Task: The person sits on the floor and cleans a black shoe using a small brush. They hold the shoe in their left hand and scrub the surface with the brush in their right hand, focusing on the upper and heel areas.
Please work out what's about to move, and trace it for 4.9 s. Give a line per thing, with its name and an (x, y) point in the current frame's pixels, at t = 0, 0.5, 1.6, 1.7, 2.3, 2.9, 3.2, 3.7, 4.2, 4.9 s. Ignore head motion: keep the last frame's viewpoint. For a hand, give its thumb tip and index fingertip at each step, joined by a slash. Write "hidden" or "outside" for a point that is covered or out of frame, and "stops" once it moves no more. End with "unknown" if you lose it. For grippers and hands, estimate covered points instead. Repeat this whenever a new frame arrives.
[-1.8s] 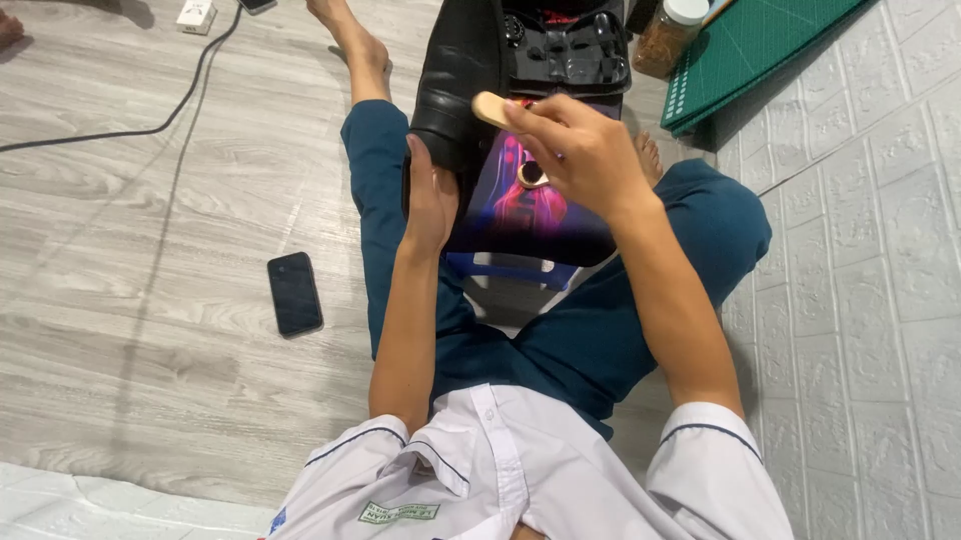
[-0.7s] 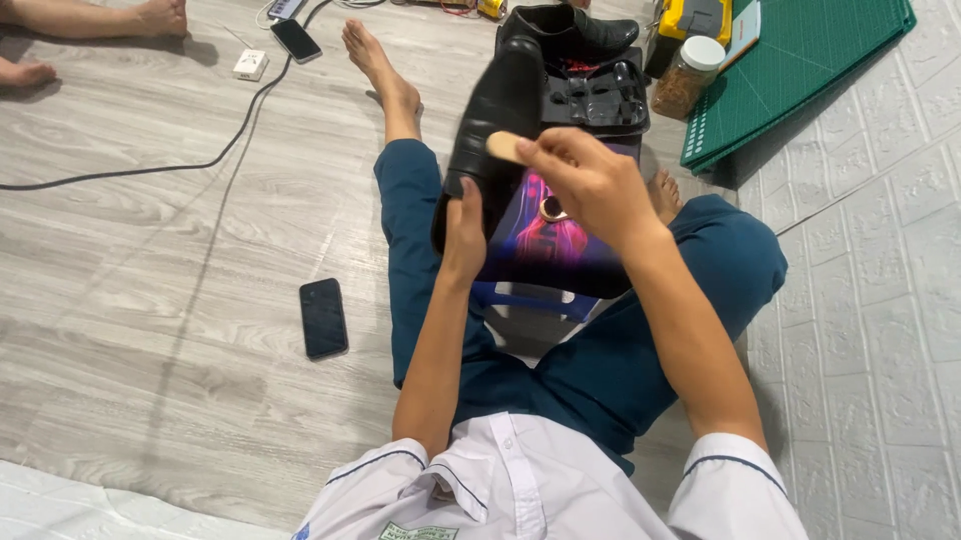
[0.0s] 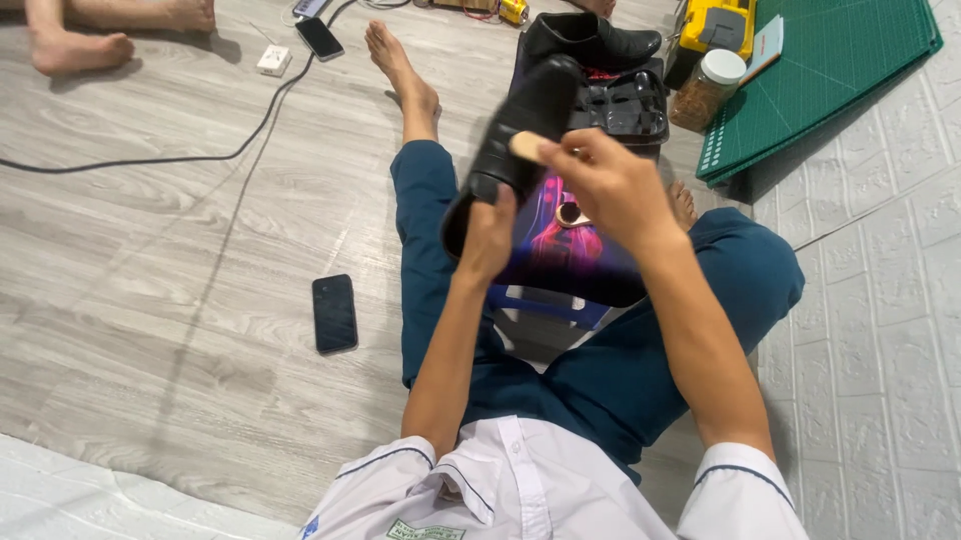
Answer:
black leather shoe: (509, 147) (510, 150) (502, 151) (512, 153) (506, 162) (510, 167) (509, 167) (509, 161) (502, 148) (496, 152)
small wooden shoe brush: (536, 150) (556, 144) (554, 147) (537, 149) (530, 150) (528, 152) (531, 153) (540, 142) (601, 91) (535, 160)
left hand: (506, 174)/(523, 225) (508, 177)/(528, 220) (494, 172)/(501, 223) (511, 179)/(515, 228) (517, 178)/(517, 227) (542, 211)/(542, 191) (537, 210)/(538, 191) (529, 208)/(532, 196) (447, 177)/(501, 155) (472, 176)/(518, 171)
right hand: (566, 158)/(547, 150) (580, 156)/(562, 151) (574, 156)/(554, 149) (566, 158)/(544, 151) (553, 162)/(532, 150) (554, 163)/(530, 152) (556, 161)/(534, 153) (564, 154)/(546, 151) (610, 117)/(601, 86) (560, 172)/(539, 148)

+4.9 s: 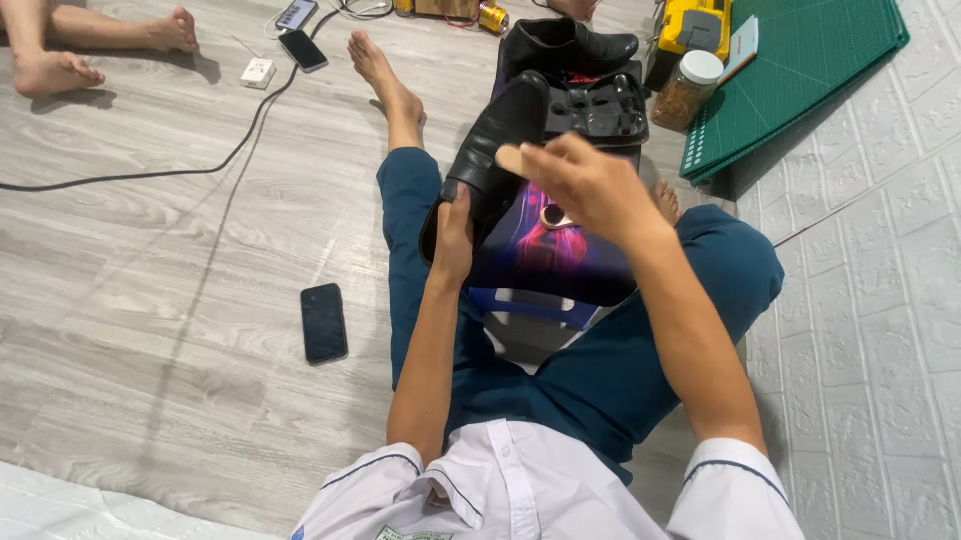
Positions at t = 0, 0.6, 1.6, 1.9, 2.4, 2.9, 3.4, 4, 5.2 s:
small wooden shoe brush: (520, 164) (541, 134) (561, 158) (567, 145) (520, 147) (521, 128) (520, 121) (497, 144) (509, 130)
left hand: (457, 181)/(504, 174) (467, 190)/(497, 183) (445, 190)/(474, 166) (423, 183)/(473, 158) (434, 181)/(478, 156) (446, 188)/(474, 159) (448, 189)/(477, 162) (443, 189)/(472, 159) (451, 196)/(479, 169)
right hand: (544, 175)/(523, 152) (557, 160)/(546, 125) (573, 174)/(569, 153) (582, 166)/(579, 144) (538, 171)/(519, 141) (540, 148)/(511, 120) (540, 141)/(513, 111) (524, 163)/(494, 144) (529, 151)/(501, 124)

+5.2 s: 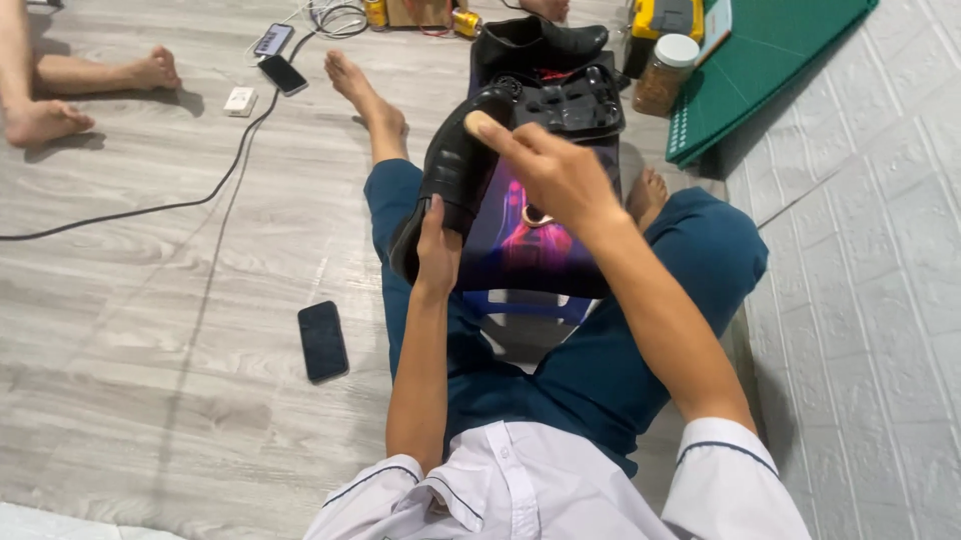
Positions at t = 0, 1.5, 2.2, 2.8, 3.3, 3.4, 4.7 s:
black leather shoe: (452, 172) (483, 207) (483, 200) (474, 176) (473, 179) (478, 180) (496, 172)
small wooden shoe brush: (488, 131) (572, 85) (568, 95) (503, 174) (500, 182) (516, 152) (545, 149)
left hand: (435, 198)/(463, 170) (485, 189)/(501, 190) (501, 221)/(479, 245) (461, 211)/(476, 200) (461, 211)/(476, 210) (465, 208)/(478, 218) (500, 202)/(503, 227)
right hand: (510, 151)/(480, 125) (577, 123)/(573, 76) (573, 128)/(566, 75) (523, 195)/(507, 163) (523, 200)/(514, 188) (532, 184)/(522, 157) (566, 173)/(550, 137)

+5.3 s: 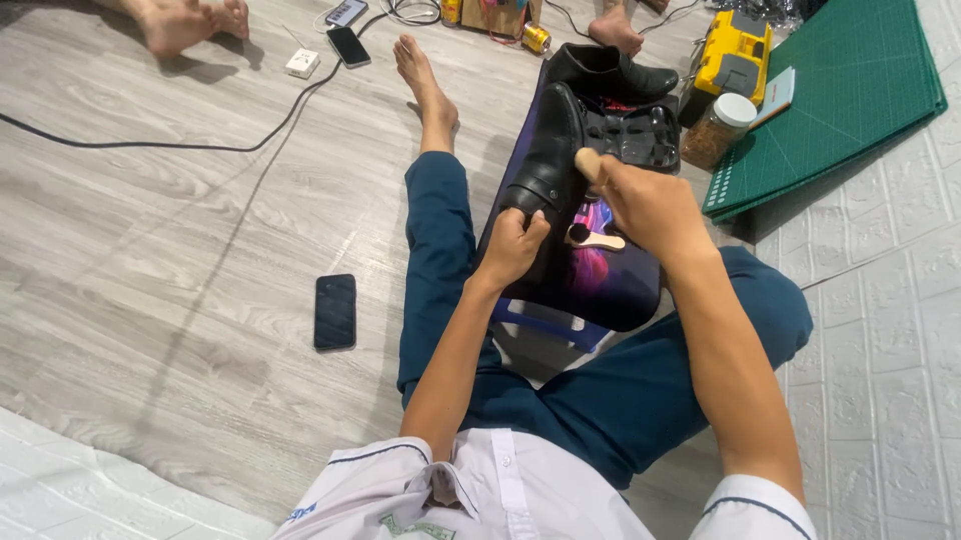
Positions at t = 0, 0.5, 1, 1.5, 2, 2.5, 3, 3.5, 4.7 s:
black leather shoe: (542, 183) (538, 179) (541, 178) (542, 181) (546, 182) (546, 181) (554, 180) (544, 177) (501, 170)
small wooden shoe brush: (595, 168) (587, 174) (594, 177) (594, 181) (600, 182) (602, 182) (608, 165) (649, 143) (611, 144)
left hand: (543, 216)/(538, 240) (538, 216)/(540, 231) (542, 219)/(542, 222) (544, 218)/(544, 222) (546, 223)/(547, 213) (551, 224)/(553, 207) (554, 224)/(554, 206) (531, 206)/(536, 225) (472, 176)/(497, 193)
right hand: (608, 185)/(606, 164) (602, 196)/(601, 172) (601, 210)/(605, 198) (599, 212)/(608, 203) (599, 211)/(610, 206) (604, 215)/(607, 198) (613, 198)/(618, 186) (648, 172)/(660, 174) (617, 168)/(622, 144)

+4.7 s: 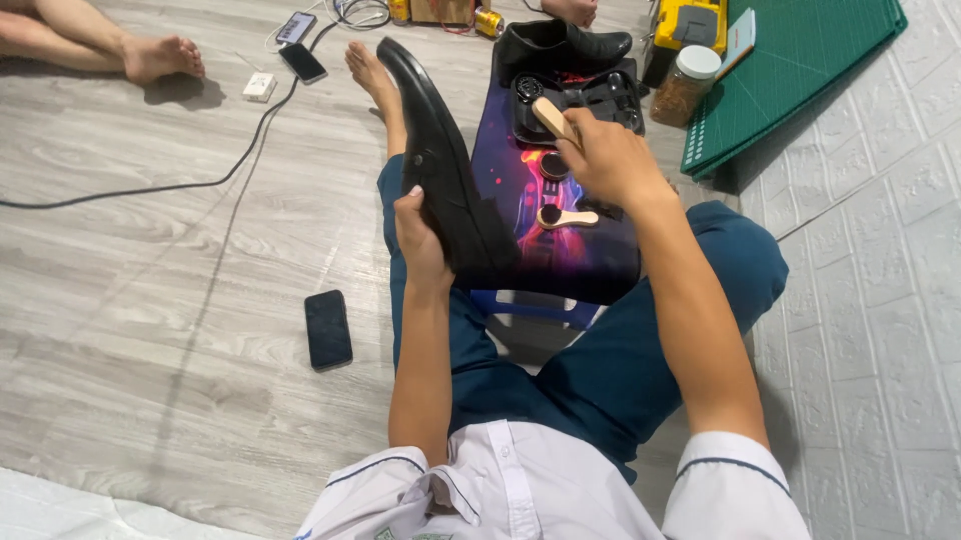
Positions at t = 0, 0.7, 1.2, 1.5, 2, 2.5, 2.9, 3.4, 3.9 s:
black leather shoe: (443, 168) (475, 158) (478, 156) (488, 162) (487, 153) (493, 157) (495, 146) (484, 148) (489, 152)
small wooden shoe brush: (557, 123) (492, 202) (511, 168) (533, 149) (529, 154) (535, 157) (492, 191) (504, 168) (500, 175)
left hand: (414, 179)/(442, 191) (454, 197)/(457, 232) (476, 198)/(476, 240) (482, 210)/(507, 213) (505, 223)/(514, 202) (511, 229)/(516, 216) (527, 221)/(519, 228) (527, 216)/(509, 237) (538, 217)/(516, 236)
right hand: (567, 146)/(569, 121) (501, 210)/(491, 185) (521, 180)/(527, 168) (543, 165)/(539, 133) (536, 171)/(529, 138) (542, 169)/(541, 136) (498, 196)/(498, 172) (512, 174)/(514, 155) (508, 179)/(507, 161)

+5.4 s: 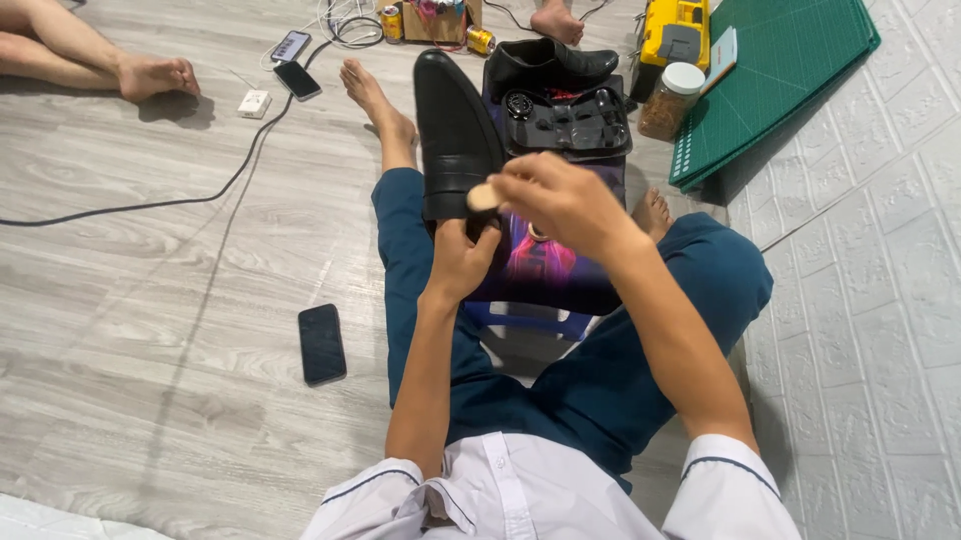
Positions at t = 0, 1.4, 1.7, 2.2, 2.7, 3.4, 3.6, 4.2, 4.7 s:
black leather shoe: (456, 159) (463, 168) (467, 166) (472, 172) (493, 213) (475, 225) (478, 227) stops
small wooden shoe brush: (490, 197) (471, 202) (481, 201) (555, 165) (560, 149) (499, 217) (490, 215) (497, 217) (500, 215)
left hand: (490, 234)/(492, 206) (518, 237)/(503, 225) (512, 237)/(503, 228) (485, 223)/(486, 197) (497, 238)/(485, 264) (496, 261)/(488, 261) (499, 258)/(495, 261) (500, 256)/(499, 262) (507, 257)/(502, 262)
right hand: (503, 202)/(501, 185) (482, 206)/(475, 188) (493, 207)/(486, 189) (559, 168)/(571, 164) (567, 152)/(576, 154) (506, 223)/(504, 216) (495, 220)/(494, 211) (505, 221)/(503, 214) (506, 223)/(507, 212)

